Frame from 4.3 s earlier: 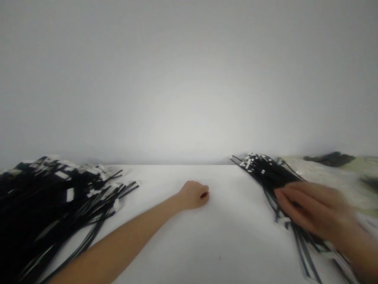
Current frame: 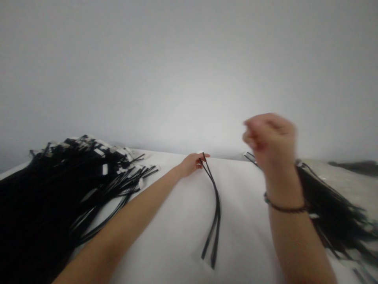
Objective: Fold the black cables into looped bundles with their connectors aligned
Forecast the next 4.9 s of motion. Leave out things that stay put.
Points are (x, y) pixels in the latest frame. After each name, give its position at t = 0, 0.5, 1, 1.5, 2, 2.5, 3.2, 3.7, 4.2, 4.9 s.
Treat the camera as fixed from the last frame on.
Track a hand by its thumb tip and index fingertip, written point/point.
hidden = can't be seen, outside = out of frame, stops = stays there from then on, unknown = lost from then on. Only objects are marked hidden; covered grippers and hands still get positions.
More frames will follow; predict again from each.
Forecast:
black cable with white connectors: (218, 209) (221, 206) (216, 185) (219, 155) (212, 167) (213, 183) stops
left hand: (205, 156)/(209, 157) (208, 157)/(208, 162) (209, 164)/(211, 163) (206, 159)/(210, 156) (202, 152)/(204, 154) (210, 162)/(210, 166) stops
right hand: (237, 128)/(229, 128) (207, 163)/(204, 163) (225, 154)/(225, 156) unknown

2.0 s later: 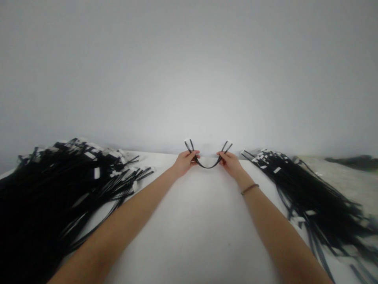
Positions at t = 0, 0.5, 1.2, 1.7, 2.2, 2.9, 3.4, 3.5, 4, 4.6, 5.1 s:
black cable with white connectors: (208, 167) (209, 183) (210, 184) (210, 184) (209, 184) (209, 184) (209, 182) (209, 183) (209, 182) (210, 181) (212, 179)
left hand: (197, 152)/(199, 154) (205, 162)/(206, 166) (207, 164)/(206, 169) (205, 163)/(207, 167) (205, 163)/(206, 167) (205, 163)/(206, 168) (206, 163)/(206, 167) (206, 163)/(206, 167) (205, 163)/(207, 164) stops
right hand: (220, 153)/(218, 155) (211, 166)/(210, 164) (212, 166)/(209, 163) (212, 166)/(210, 162) (212, 166)/(209, 163) (212, 166)/(208, 163) (209, 166)/(206, 164) (208, 166)/(206, 164) (210, 165)/(207, 162) (212, 163)/(209, 160) (220, 154)/(216, 155)

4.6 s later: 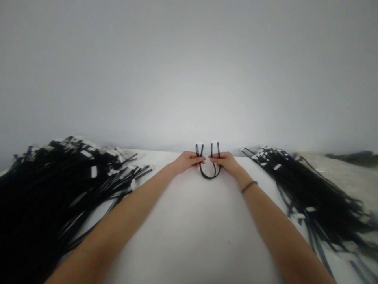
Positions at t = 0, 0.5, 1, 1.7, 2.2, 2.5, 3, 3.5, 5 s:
black cable with white connectors: (210, 178) (212, 176) (227, 192) (208, 203) (202, 207) (200, 208) (199, 210) (197, 213) (199, 210)
left hand: (204, 159)/(205, 160) (204, 158)/(205, 160) (206, 179)/(215, 177) (207, 158)/(204, 161) (207, 159)/(205, 161) (207, 160)/(204, 162) (208, 161)/(206, 162) (207, 162)/(205, 163) (203, 155)/(206, 156)
right hand: (212, 160)/(209, 157) (220, 152)/(216, 153) (221, 149)/(219, 151) (211, 149)/(206, 153) (209, 155)/(206, 156) (208, 156)/(207, 158) (208, 157)/(207, 159) (208, 159)/(210, 162) (208, 160)/(205, 150)

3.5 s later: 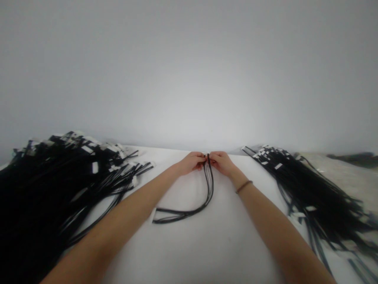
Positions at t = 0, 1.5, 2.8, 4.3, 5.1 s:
black cable with white connectors: (198, 210) (200, 208) (200, 211) (197, 144) (197, 143)
left hand: (209, 160)/(206, 161) (204, 153)/(208, 154) (207, 160)/(206, 159) (168, 138)/(166, 139) (166, 138)/(166, 140)
right hand: (209, 157)/(211, 160) (209, 158)/(207, 148) (206, 165)/(203, 154) (229, 142)/(215, 143) (226, 141)/(218, 141)

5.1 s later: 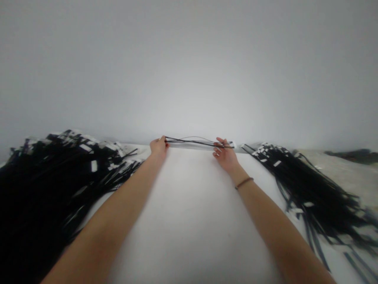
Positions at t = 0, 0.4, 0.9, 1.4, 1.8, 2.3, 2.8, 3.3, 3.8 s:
black cable with white connectors: (196, 141) (196, 143) (194, 148) (195, 169) (194, 179) stops
left hand: (165, 136)/(165, 138) (166, 136)/(165, 138) (161, 133)/(163, 136) (187, 140)/(190, 141) (198, 151)/(202, 149) (196, 151)/(199, 149) stops
right hand: (225, 139)/(217, 139) (221, 143)/(220, 141) (218, 146)/(217, 143) (209, 149)/(209, 154) (205, 156)/(204, 159) (203, 159)/(203, 162) (206, 158)/(203, 159) stops

